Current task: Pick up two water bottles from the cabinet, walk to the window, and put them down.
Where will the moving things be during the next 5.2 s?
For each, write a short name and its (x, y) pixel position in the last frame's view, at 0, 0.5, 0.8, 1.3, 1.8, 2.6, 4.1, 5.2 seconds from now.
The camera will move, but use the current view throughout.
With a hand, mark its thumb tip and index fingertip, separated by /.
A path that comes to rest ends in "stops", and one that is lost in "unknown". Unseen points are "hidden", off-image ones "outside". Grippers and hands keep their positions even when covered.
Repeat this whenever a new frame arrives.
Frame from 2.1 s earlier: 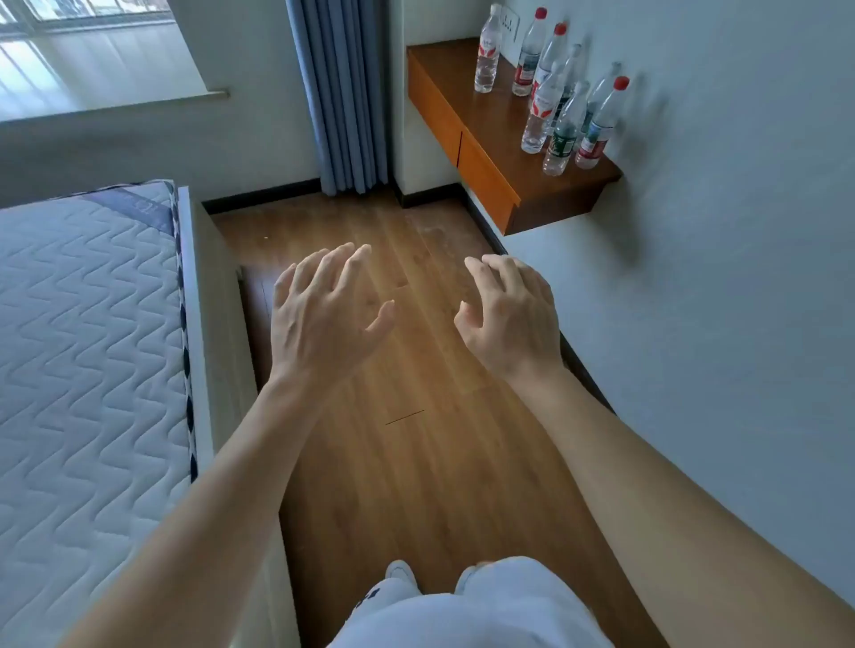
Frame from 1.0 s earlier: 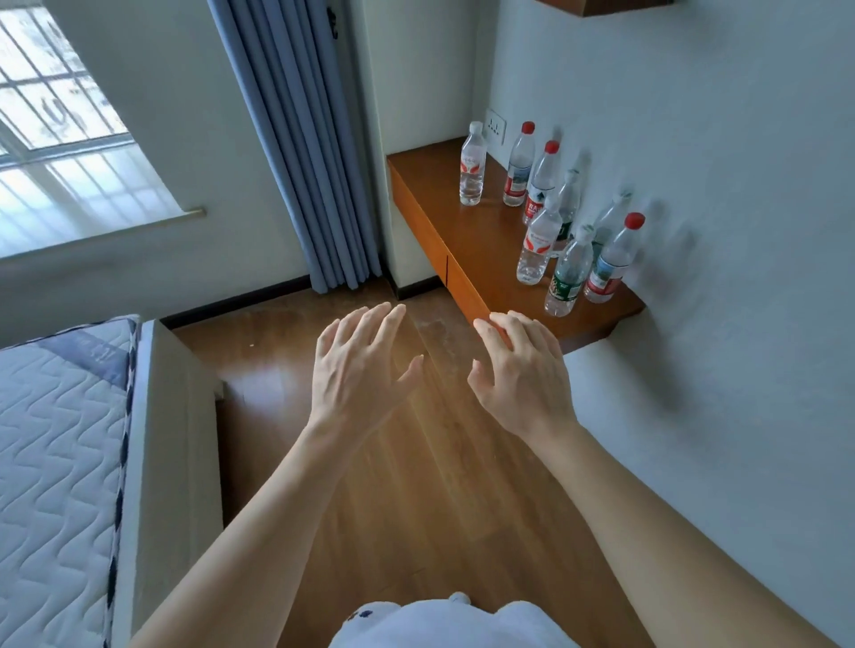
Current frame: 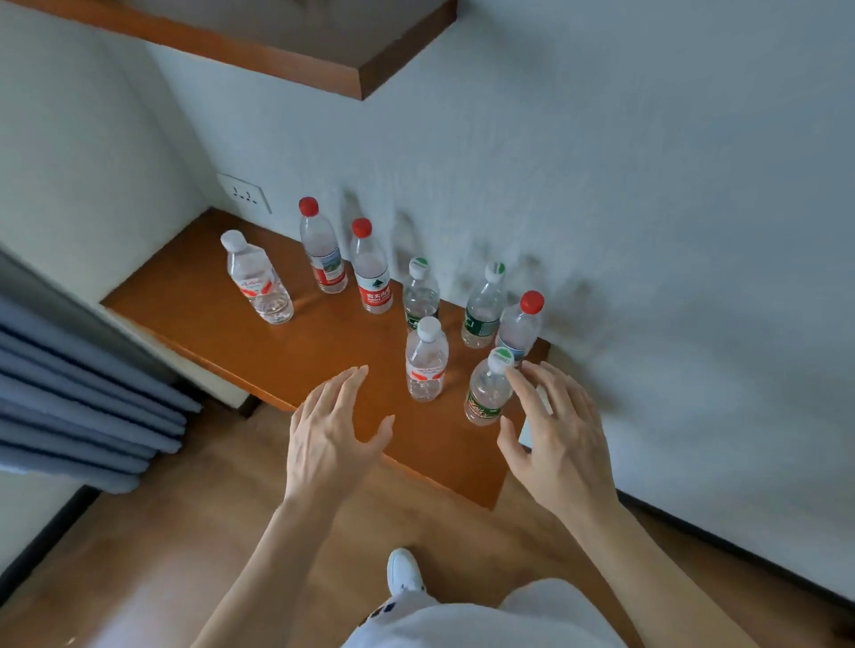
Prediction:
white-capped bottle with red and white label: (426, 362) (426, 362) (424, 358) (425, 357) (395, 327) (92, 596) outside outside
green-label water bottle: (489, 389) (489, 389) (492, 387) (487, 368) (489, 324) (241, 444) outside outside
left hand: (389, 414)/(359, 368) (430, 385)/(395, 337) (449, 380)/(424, 335) (455, 368)/(426, 336) (435, 330)/(387, 285) (155, 560)/(38, 579) outside unknown
right hand: (507, 422)/(517, 373) (485, 412)/(523, 375) (463, 410)/(500, 368) (454, 381)/(491, 348) (448, 343)/(488, 299) (209, 507)/(220, 440) outside outside

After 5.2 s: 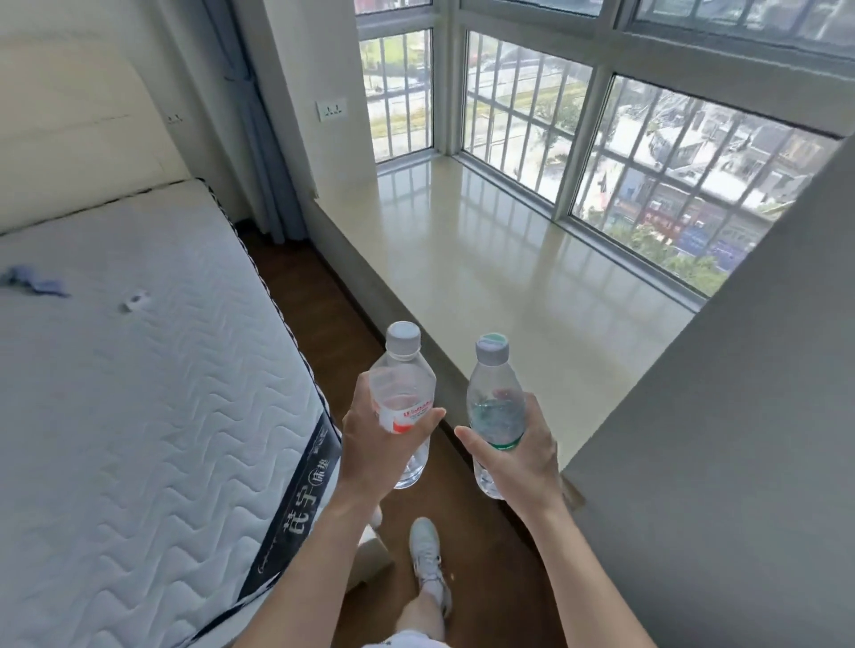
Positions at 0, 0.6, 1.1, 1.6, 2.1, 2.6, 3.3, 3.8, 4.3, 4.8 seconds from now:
white-capped bottle with red and white label: (403, 402) (319, 241) (285, 196) (279, 133) (283, 109) (324, 87) (377, 116) (401, 154) (411, 170) (412, 173)
green-label water bottle: (496, 414) (394, 247) (341, 193) (322, 127) (319, 114) (352, 91) (406, 129) (423, 166) (428, 179) (430, 188)
left hand: (442, 410)/(390, 369) (349, 247)/(308, 222) (309, 195)/(273, 183) (297, 132)/(269, 125) (300, 118)/(279, 101) (336, 98)/(325, 84) (381, 121)/(382, 115) (404, 159)/(406, 158) (412, 177)/(415, 171) (410, 181)/(415, 173)
right hand: (457, 433)/(493, 406) (374, 267)/(394, 250) (326, 210)/(340, 196) (309, 137)/(321, 133) (306, 123)/(317, 117) (337, 101)/(351, 99) (396, 133)/(410, 133) (413, 169)/(425, 169) (417, 180)/(432, 181) (416, 190)/(432, 192)

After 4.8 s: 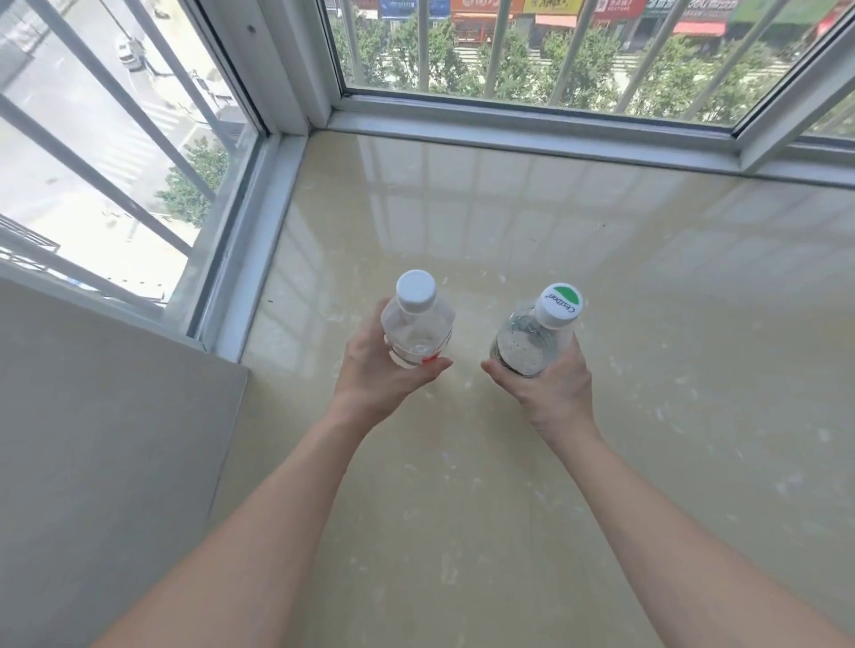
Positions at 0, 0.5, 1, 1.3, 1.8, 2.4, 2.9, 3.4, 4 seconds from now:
white-capped bottle with red and white label: (417, 325) (417, 322) (435, 366) (435, 366) (435, 366) hidden hidden hidden hidden
left hand: (447, 363)/(417, 312) (450, 365)/(410, 301) (465, 224)/(364, 17) unknown
right hand: (482, 366)/(524, 330) (492, 377)/(542, 321) (792, 253)/(747, 155) unknown

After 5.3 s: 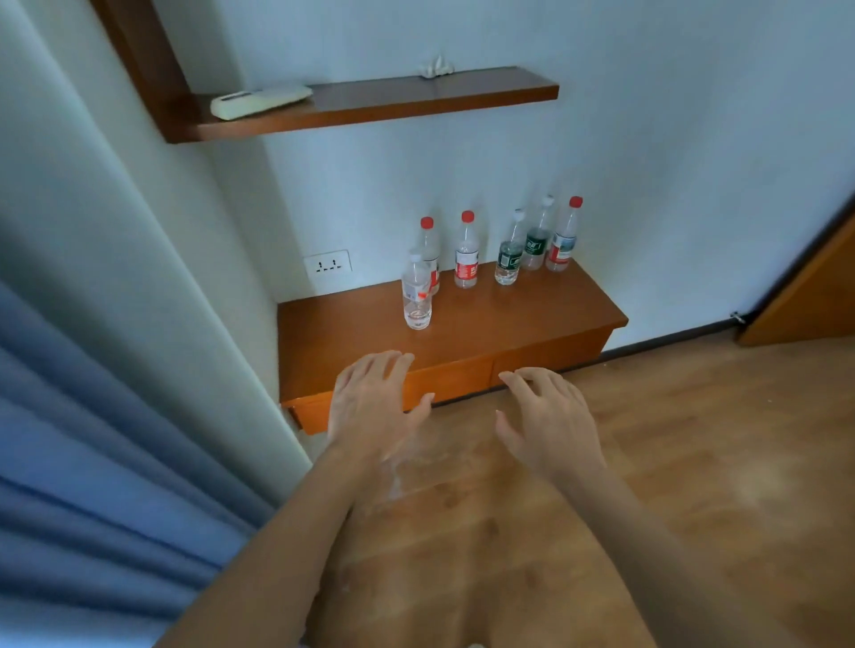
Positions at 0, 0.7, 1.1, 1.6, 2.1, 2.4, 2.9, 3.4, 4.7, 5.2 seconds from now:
white-capped bottle with red and white label: (417, 291) (417, 291) (417, 291) (417, 291) (406, 287) (392, 279) (383, 250) (337, 288) outside hidden
red-capped water bottle: (429, 254) (429, 254) (429, 254) (429, 254) (427, 256) (423, 252) (428, 226) (374, 249) outside outside
left hand: (431, 392)/(409, 356) (426, 295)/(402, 276) (423, 287)/(393, 274) (433, 280)/(393, 277) (421, 268)/(399, 285) (410, 263)/(381, 269) (400, 231)/(377, 239) (355, 262)/(331, 278) outside unknown
right hand: (492, 417)/(504, 378) (480, 298)/(484, 276) (459, 276)/(461, 262) (431, 270)/(441, 249) (412, 268)/(424, 251) (409, 265)/(420, 248) (410, 230)/(418, 226) (364, 260)/(356, 245) outside outside

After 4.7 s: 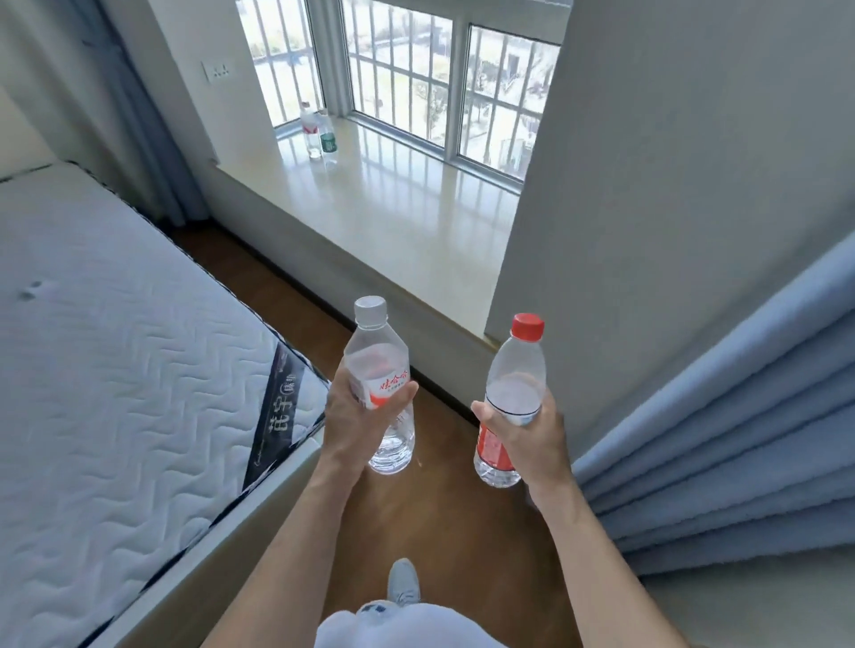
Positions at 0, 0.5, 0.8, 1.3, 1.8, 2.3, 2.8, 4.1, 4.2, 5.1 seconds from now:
white-capped bottle with red and white label: (381, 385) (327, 277) (319, 232) (309, 158) (241, 139) (164, 101) (146, 76) (256, 88) (262, 98) (283, 127)
red-capped water bottle: (512, 401) (422, 279) (399, 222) (361, 145) (289, 129) (211, 94) (191, 75) (283, 86) (285, 97) (298, 130)
left hand: (415, 388)/(379, 362) (354, 275)/(321, 259) (343, 230)/(308, 214) (329, 158)/(296, 147) (260, 136)/(231, 136) (184, 105)/(157, 97) (163, 81)/(146, 79) (263, 105)/(265, 101) (268, 117)/(270, 111) (288, 144)/(294, 139)
right hand: (472, 407)/(507, 384) (395, 294)/(418, 278) (377, 239)/(395, 228) (346, 158)/(357, 158) (277, 142)/(286, 141) (199, 107)/(211, 106) (182, 87)/(192, 84) (281, 112)/(291, 109) (283, 120)/(294, 118) (297, 151)/(309, 146)

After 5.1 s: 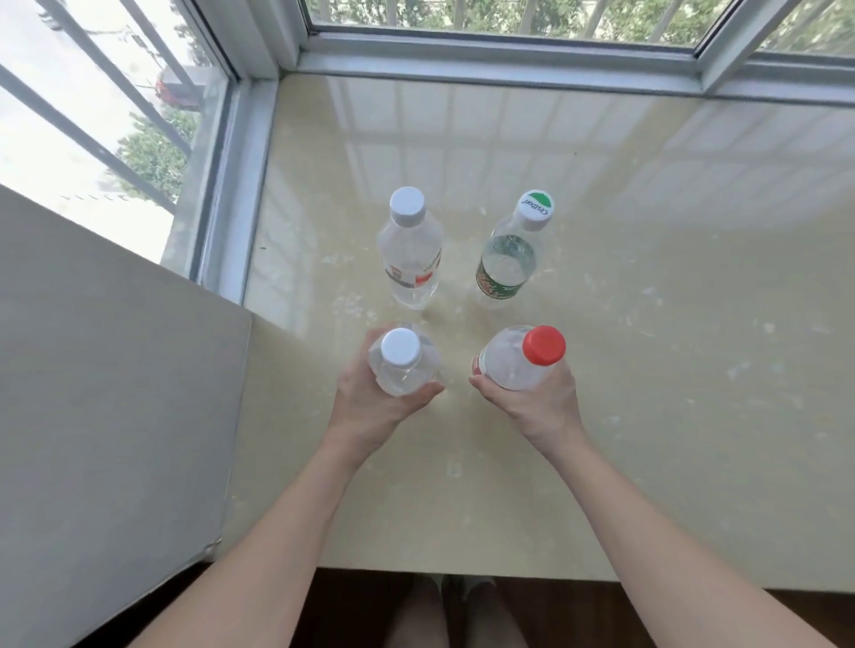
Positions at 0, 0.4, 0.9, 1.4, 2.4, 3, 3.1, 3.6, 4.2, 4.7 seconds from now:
red-capped water bottle: (514, 359) (510, 370) (549, 403) (549, 403) (549, 403) (549, 403) hidden hidden hidden hidden
left hand: (443, 388)/(409, 335) (437, 400)/(403, 338) (341, 365)/(322, 284) unknown
right hand: (470, 380)/(509, 343) (465, 393)/(498, 355) (589, 391)/(592, 330) outside unknown

